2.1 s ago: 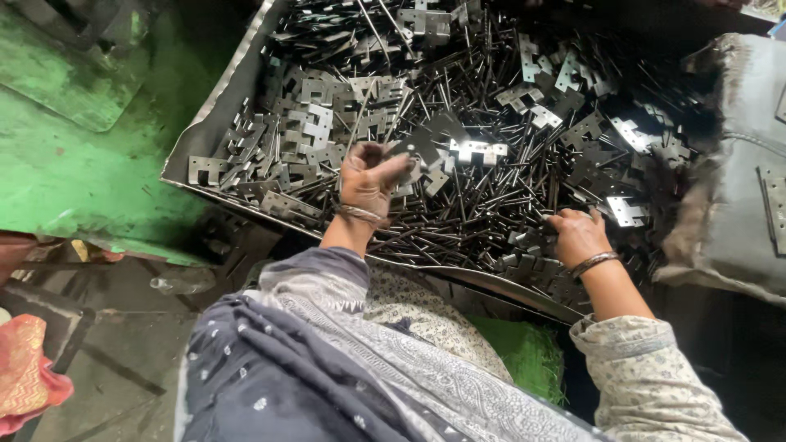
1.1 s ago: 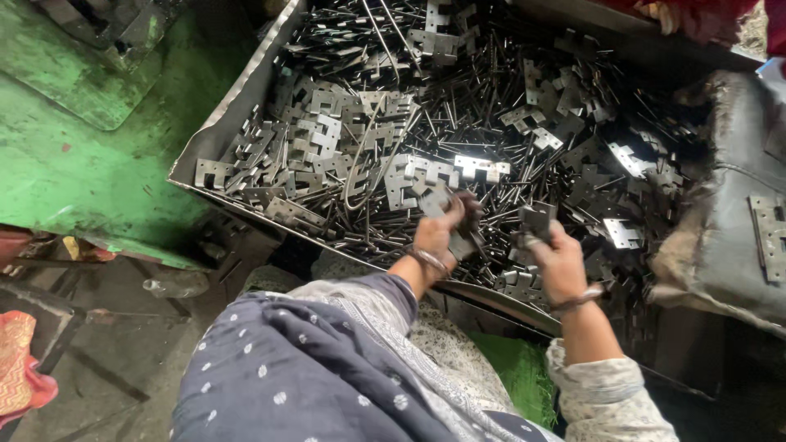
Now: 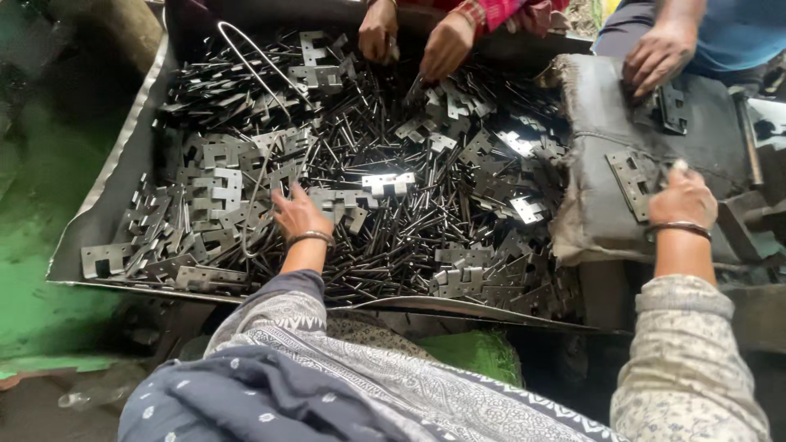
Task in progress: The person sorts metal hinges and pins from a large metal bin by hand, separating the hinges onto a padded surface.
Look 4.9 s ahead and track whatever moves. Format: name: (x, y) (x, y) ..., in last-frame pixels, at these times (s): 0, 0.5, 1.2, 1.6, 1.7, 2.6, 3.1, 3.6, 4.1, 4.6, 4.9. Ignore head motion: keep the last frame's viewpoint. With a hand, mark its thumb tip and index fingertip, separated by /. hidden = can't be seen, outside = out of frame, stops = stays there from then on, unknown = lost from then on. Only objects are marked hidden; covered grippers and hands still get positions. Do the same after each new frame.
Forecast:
steel hinge leaf: (287, 182) (330, 225) (378, 251) (371, 259) (384, 262) (660, 171) (671, 179) (671, 179) hidden hidden hidden
steel hinge leaf: hidden hidden (493, 239) (403, 241) (386, 259) (667, 170) (689, 176) hidden hidden hidden hidden
steel hinge leaf: hidden hidden hidden hidden hidden (296, 218) (382, 244) (392, 250) (324, 256) (334, 264) (332, 269)
steel hinge leaf: hidden hidden hidden hidden hidden hidden hidden hidden (481, 191) (449, 258) (460, 261)
left hand: (332, 211)/(293, 188) (357, 228)/(361, 226) (368, 253)/(375, 245) (367, 231)/(386, 228) (370, 227)/(397, 227) (309, 215)/(308, 209) (386, 255)/(383, 235) (386, 254)/(384, 251) (330, 236)/(335, 228) (343, 247)/(346, 236) (337, 248)/(343, 240)
right hand: (669, 185)/(678, 163) (489, 235)/(475, 223) (504, 223)/(491, 211) (420, 248)/(412, 226) (404, 281)/(391, 245) (681, 181)/(690, 154) (478, 221)/(475, 198) (493, 217)/(482, 198) (490, 199)/(491, 176) (459, 269)/(451, 243) (475, 274)/(466, 227)

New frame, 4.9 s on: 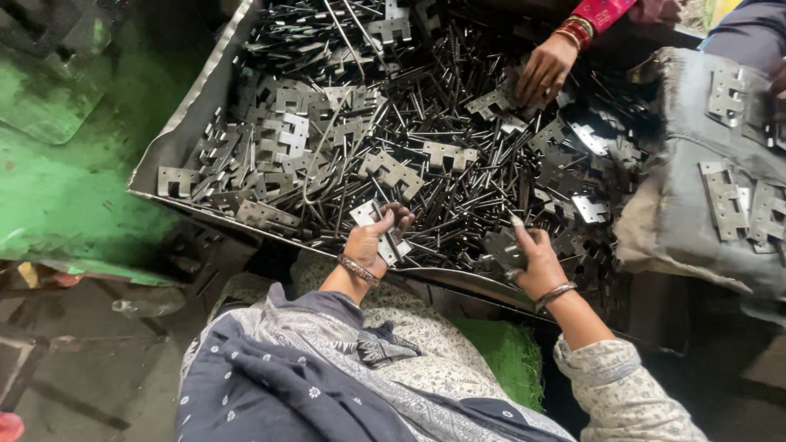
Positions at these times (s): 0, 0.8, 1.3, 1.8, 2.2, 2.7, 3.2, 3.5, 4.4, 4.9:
steel hinge leaf: (381, 232) (402, 240) (652, 200) hidden hidden hidden hidden hidden hidden hidden
steel hinge leaf: (505, 252) (407, 239) (657, 206) hidden hidden hidden hidden hidden hidden hidden
steel hinge leaf: (392, 173) (392, 173) (392, 173) (392, 173) (392, 173) (392, 173) (392, 173) (387, 180) (372, 201) (374, 189)
steel hinge leaf: hidden hidden hidden (379, 172) (439, 210) (404, 194) (433, 241) (561, 191) (766, 215) hidden
steel hinge leaf: hidden hidden hidden hidden (518, 252) (591, 237) (439, 243) (564, 195) (775, 220) hidden
left hand: (389, 212)/(397, 206) (389, 208)/(419, 215) (399, 184)/(370, 161) (390, 179)/(392, 170) (439, 224)/(440, 194) (430, 195)/(431, 187) (411, 203)/(442, 211) (389, 187)/(370, 179) (389, 203)/(392, 194) (378, 190)/(382, 178)
right hand: (517, 268)/(520, 219) (411, 252)/(399, 226) (663, 219)/(669, 199) (655, 194)/(652, 187) (529, 281)/(517, 254) (582, 256)/(583, 204) (449, 264)/(444, 224) (564, 223)/(556, 199) outside (466, 173)/(468, 149)

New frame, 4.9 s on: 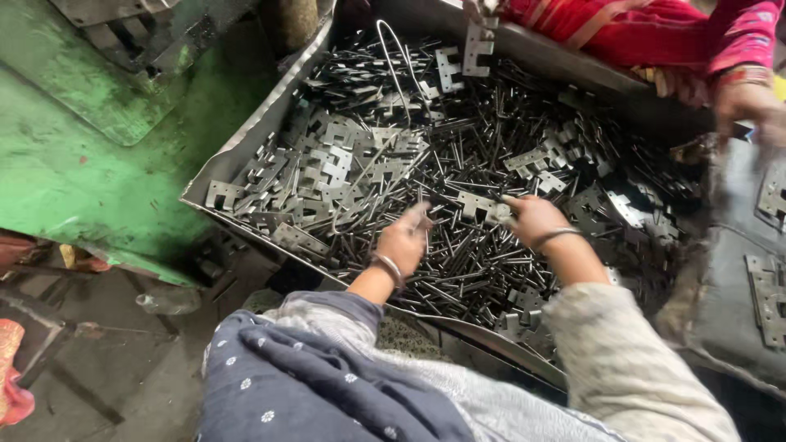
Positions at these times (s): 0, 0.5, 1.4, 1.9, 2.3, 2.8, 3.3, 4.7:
bent wire rake: (365, 187) (365, 187) (393, 173) (407, 166) (426, 166) (447, 199) (472, 120) (482, 206)
steel hinge leaf: (418, 221) (446, 246) (464, 246) outside hidden hidden hidden hidden
steel hinge leaf: (484, 209) (523, 211) (470, 252) outside hidden hidden hidden hidden
left hand: (422, 223)/(427, 212) (444, 243)/(449, 238) (459, 248)/(461, 238) (380, 185)/(367, 186) (388, 191)/(386, 185) (426, 227)/(425, 228) (377, 223)/(377, 203) (398, 211)/(365, 184)
right hand: (507, 221)/(512, 198) (537, 226)/(533, 213) (489, 270)/(489, 233) outside outside (498, 254)/(482, 242) (485, 187)/(484, 146) (539, 251)/(519, 185)

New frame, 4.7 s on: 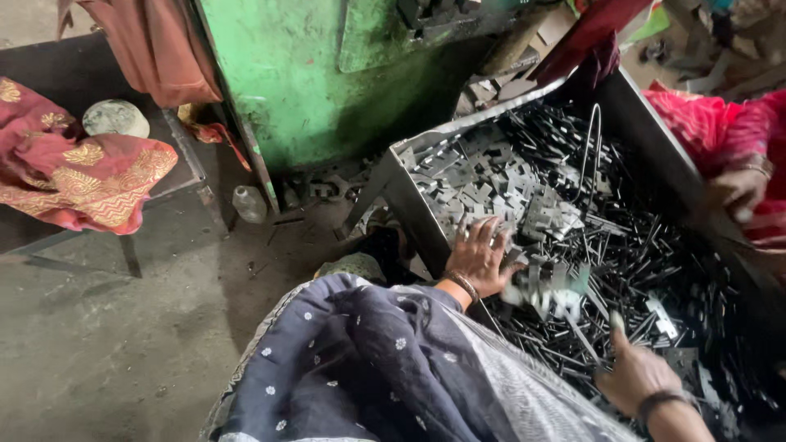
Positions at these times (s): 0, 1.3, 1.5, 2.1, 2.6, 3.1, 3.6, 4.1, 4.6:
bent wire rake: (583, 307) (513, 227) (503, 215) (560, 321) (525, 245) (522, 233) (519, 220) stops
steel hinge leaf: hidden hidden hidden hidden hidden hidden hidden (587, 316) (607, 318)
steel hinge leaf: hidden hidden hidden hidden hidden hidden hidden (595, 405) (589, 426)
left hand: (518, 263)/(508, 224) (453, 243)/(446, 218) (505, 277)/(502, 248) (502, 265)/(495, 225) (431, 222)/(431, 215) (478, 272)/(494, 254) (488, 283)/(506, 278) (541, 293)/(546, 299) (558, 319)/(594, 321)
right hand: (606, 375)/(621, 312) (534, 233)/(519, 189) (558, 274)/(551, 226) (559, 397)/(586, 374) (505, 275)/(534, 252) outside (563, 426)/(595, 397) (594, 431)/(603, 419) outside/(595, 431)

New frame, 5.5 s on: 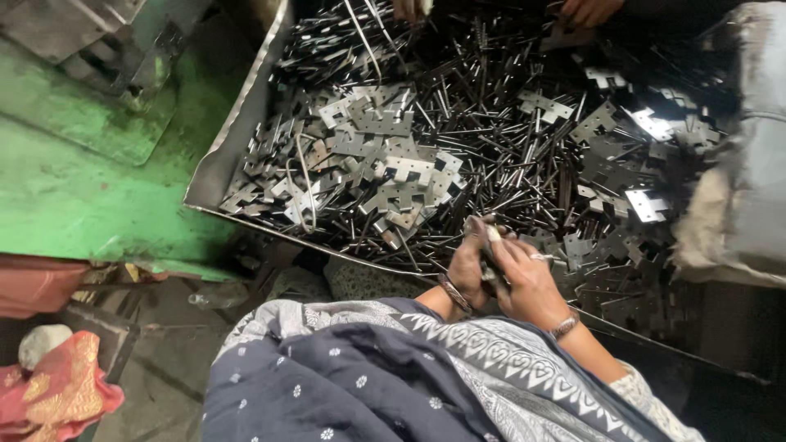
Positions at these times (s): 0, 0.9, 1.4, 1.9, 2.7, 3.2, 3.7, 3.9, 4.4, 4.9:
steel hinge leaf: (484, 252) outside hidden hidden hidden hidden hidden hidden hidden hidden
steel hinge leaf: (491, 252) outside hidden hidden hidden hidden hidden hidden hidden hidden
steel hinge leaf: hidden hidden (454, 204) (425, 197) (648, 210) outside hidden hidden hidden hidden
steel hinge leaf: hidden hidden (561, 265) (635, 259) (657, 213) outside hidden hidden hidden hidden
steel hinge leaf: hidden hidden hidden hidden hidden (416, 214) (441, 197) (466, 242) (414, 199) (462, 262)
steel hinge leaf: hidden hidden hidden hidden hidden hidden hidden (570, 257) (550, 251) (479, 256)
left hand: (483, 221)/(506, 221) (390, 189)/(391, 176) (466, 211)/(464, 205) (438, 213)/(440, 202) (421, 233)/(416, 195) (417, 211)/(419, 205) (457, 220)/(464, 201) (459, 250)/(455, 242) (431, 203)/(432, 197) (446, 227)/(485, 234)
right hand: (502, 269)/(498, 231) (562, 264)/(564, 223) (562, 281)/(558, 259) (651, 238)/(637, 211) (655, 221)/(669, 193) (607, 232)/(603, 209) (558, 258)/(563, 222) (573, 269)/(565, 245) (581, 257)/(585, 236) (499, 269)/(478, 251)

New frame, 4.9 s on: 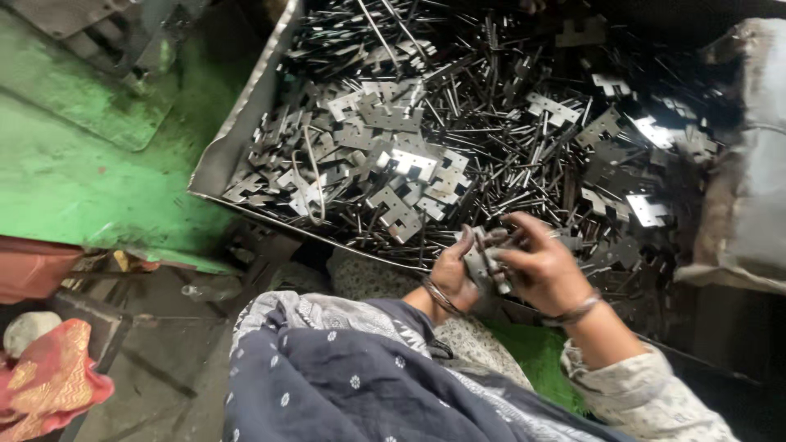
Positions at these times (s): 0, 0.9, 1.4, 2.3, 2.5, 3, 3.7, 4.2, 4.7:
steel hinge leaf: (476, 260) outside hidden hidden hidden hidden hidden hidden hidden
steel hinge leaf: (496, 255) outside hidden hidden hidden hidden hidden hidden hidden
steel hinge leaf: hidden (408, 201) (393, 180) (442, 229) (472, 250) (712, 205) hidden hidden hidden
steel hinge leaf: hidden hidden hidden (577, 233) (479, 250) (717, 206) hidden hidden hidden
steel hinge leaf: hidden hidden hidden hidden hidden hidden (383, 195) (397, 207) (409, 217)
steel hinge leaf: hidden hidden hidden hidden hidden hidden hidden (576, 258) (562, 235)
left hand: (464, 224)/(502, 234) (410, 225)/(415, 216) (373, 154)/(381, 135) (452, 209)/(458, 201) (455, 217)/(489, 220) (425, 247)/(422, 201) (390, 206)/(387, 167) (445, 238)/(441, 225) (418, 201)/(427, 198)
right hand: (515, 270)/(495, 251) outside (554, 257)/(570, 235) (587, 237)/(589, 201) (491, 265)/(490, 235) (719, 233)/(716, 216) (577, 265)/(577, 239) (585, 271)/(576, 247) (588, 240)/(594, 225)

